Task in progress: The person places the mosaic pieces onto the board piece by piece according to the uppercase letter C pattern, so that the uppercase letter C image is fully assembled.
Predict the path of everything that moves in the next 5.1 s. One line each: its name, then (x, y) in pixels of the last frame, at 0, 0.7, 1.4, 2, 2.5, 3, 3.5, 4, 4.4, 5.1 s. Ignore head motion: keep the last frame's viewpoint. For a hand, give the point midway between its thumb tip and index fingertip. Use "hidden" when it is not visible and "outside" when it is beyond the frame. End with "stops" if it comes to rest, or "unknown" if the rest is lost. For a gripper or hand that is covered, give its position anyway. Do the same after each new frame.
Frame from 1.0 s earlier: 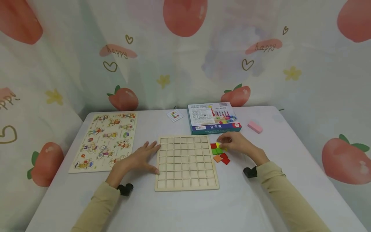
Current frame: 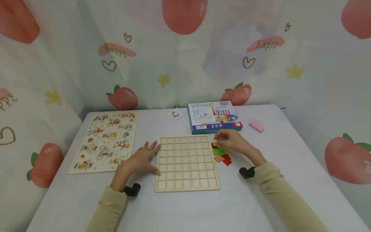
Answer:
yellow quarter-circle tile: (216, 141) (200, 143) (192, 144) stops
right hand: (221, 142) (205, 142) (198, 143) (196, 144) (197, 144) (204, 143) (219, 143) (227, 144) (220, 145) (217, 142)

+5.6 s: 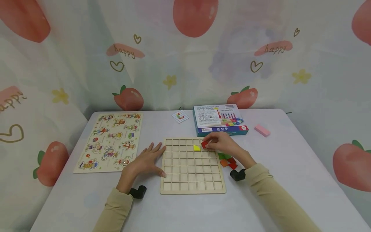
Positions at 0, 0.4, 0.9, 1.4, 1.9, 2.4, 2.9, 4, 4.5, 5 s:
red square tile: (205, 144) (197, 145) (191, 146) stops
yellow quarter-circle tile: (233, 152) (233, 152) (233, 152) (233, 152) (233, 152) (233, 152) (233, 152) (230, 150) (219, 147) (206, 146)
right hand: (211, 144) (204, 145) (197, 146) (197, 147) (205, 146) (219, 147) (232, 148) (236, 151) (224, 146) (210, 145)

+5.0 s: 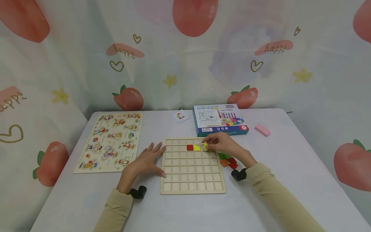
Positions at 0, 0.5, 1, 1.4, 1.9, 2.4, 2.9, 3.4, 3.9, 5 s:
yellow quarter-circle tile: (206, 146) (194, 147) (186, 147) (183, 148) stops
green square tile: (221, 156) (221, 156) (221, 156) (221, 156) (221, 156) (221, 156) (221, 156) (221, 156) (223, 154) (209, 151)
right hand: (210, 145) (200, 145) (192, 144) (189, 145) (191, 145) (202, 145) (218, 149) (225, 153) (227, 154) (214, 149)

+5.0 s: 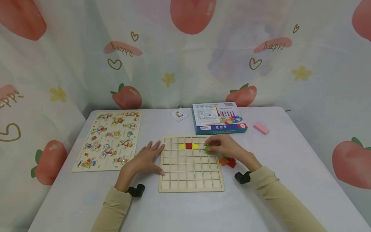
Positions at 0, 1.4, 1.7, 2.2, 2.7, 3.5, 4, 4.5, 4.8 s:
green square tile: (208, 149) (184, 151) stops
right hand: (212, 147) (191, 151) (189, 152) (191, 151) (205, 151) (226, 152) (231, 152) stops

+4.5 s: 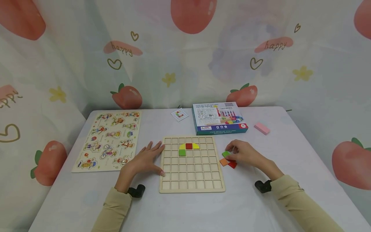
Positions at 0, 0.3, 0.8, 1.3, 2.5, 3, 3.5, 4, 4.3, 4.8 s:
green square tile: (225, 154) (224, 154) (215, 153) (203, 153) (182, 159) stops
right hand: (231, 154) (230, 152) (221, 149) (211, 152) (190, 159) (194, 158) (210, 157) (227, 156) (230, 157) (229, 160)

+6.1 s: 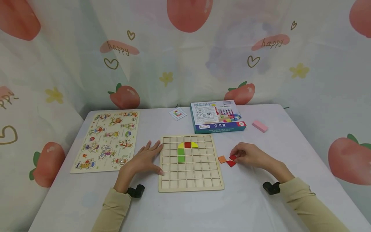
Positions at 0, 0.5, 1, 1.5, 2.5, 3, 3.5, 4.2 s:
red quarter-circle tile: (232, 157) (231, 156) (217, 155) (203, 154) (184, 159) (182, 164) stops
right hand: (239, 157) (236, 156) (222, 154) (209, 152) (190, 158) (186, 162) (185, 165) (192, 164)

